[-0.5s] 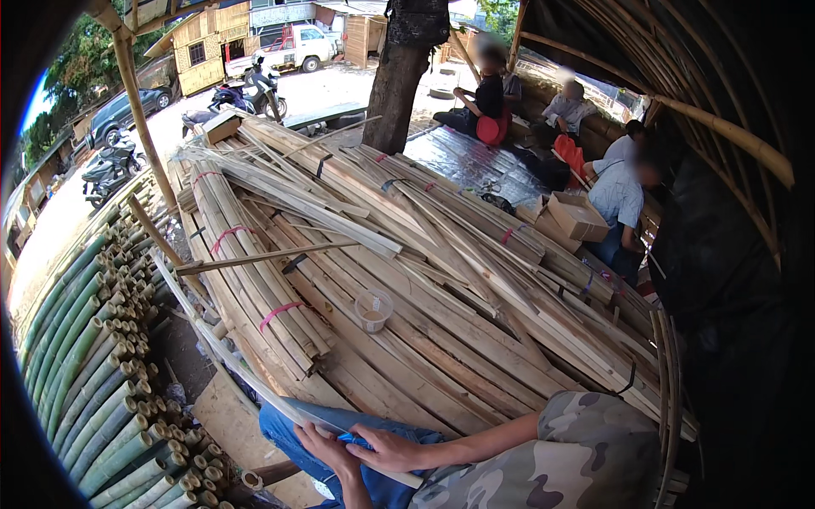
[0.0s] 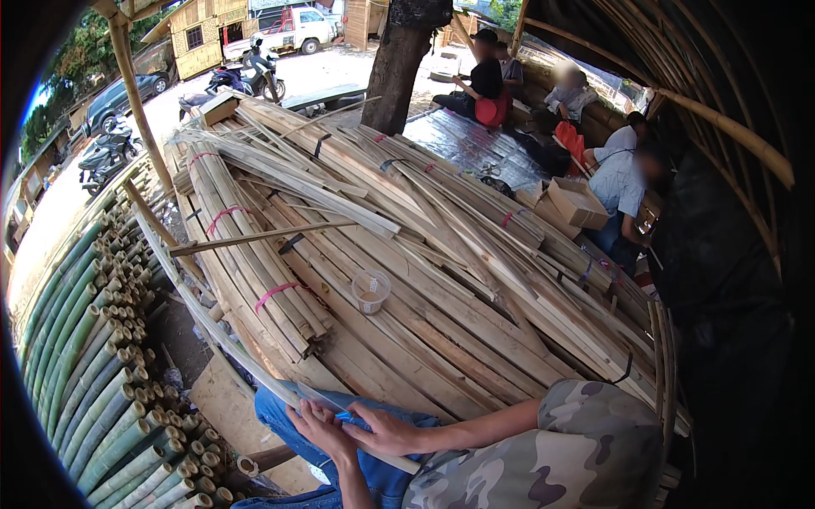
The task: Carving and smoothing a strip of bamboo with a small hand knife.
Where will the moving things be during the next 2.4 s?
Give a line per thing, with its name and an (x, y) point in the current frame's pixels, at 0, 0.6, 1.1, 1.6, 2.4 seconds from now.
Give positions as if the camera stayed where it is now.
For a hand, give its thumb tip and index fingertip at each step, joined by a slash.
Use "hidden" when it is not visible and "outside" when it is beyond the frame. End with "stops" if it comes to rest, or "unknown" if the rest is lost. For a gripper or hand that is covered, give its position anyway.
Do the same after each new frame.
long pale bamboo strip: (251, 365) (251, 368) (250, 367) (247, 368) (245, 413)
left hand: (297, 401)/(299, 394) (300, 398)/(301, 395) (306, 396)/(301, 394) (301, 398)/(301, 399) (259, 443)/(270, 440)

